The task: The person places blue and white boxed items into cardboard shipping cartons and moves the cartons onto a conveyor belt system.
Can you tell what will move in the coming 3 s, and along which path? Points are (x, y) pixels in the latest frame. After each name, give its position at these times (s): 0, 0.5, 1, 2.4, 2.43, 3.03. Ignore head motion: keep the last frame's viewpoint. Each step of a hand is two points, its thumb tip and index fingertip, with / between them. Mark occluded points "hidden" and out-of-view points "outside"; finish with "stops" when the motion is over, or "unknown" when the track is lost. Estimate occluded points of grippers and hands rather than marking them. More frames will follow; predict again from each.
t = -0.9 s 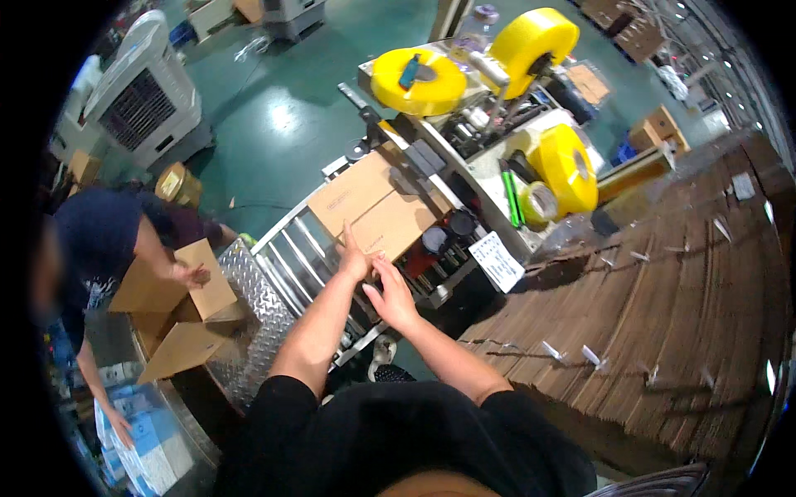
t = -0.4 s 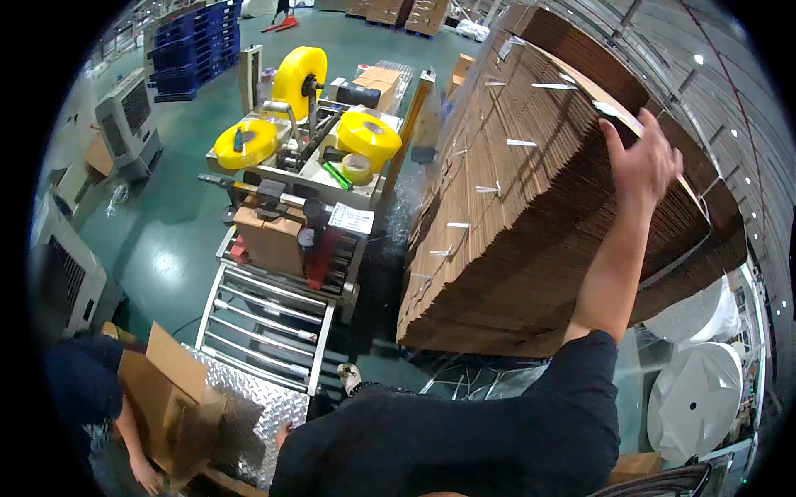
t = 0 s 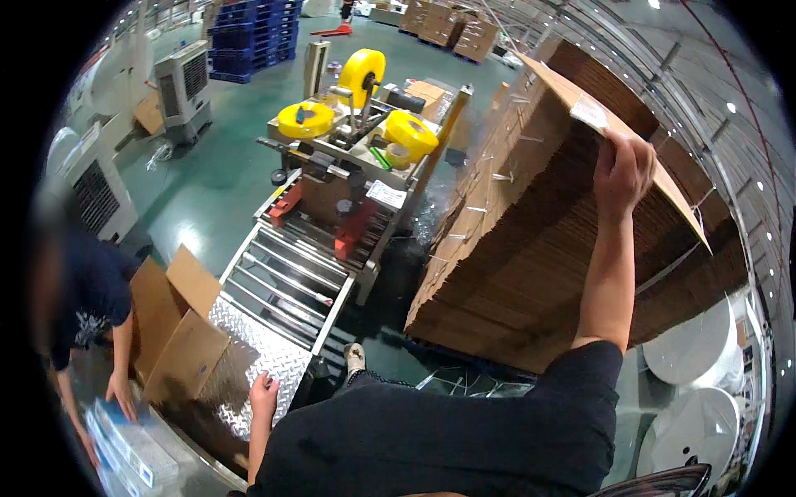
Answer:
foldable brown cardboard carton blank: (603, 124) (394, 324) (327, 397) (272, 363) (272, 364) (264, 353)
left hand: (277, 380)/(265, 370) (288, 359)/(209, 335) (246, 446)/(239, 442) (197, 397)/(166, 409) (199, 402)/(174, 425) (288, 412)/(238, 385)
right hand: (601, 137)/(607, 133) (512, 356)/(545, 337) (379, 369)/(358, 372) (298, 319)/(296, 308) (296, 318)/(295, 308) (286, 343)/(260, 328)

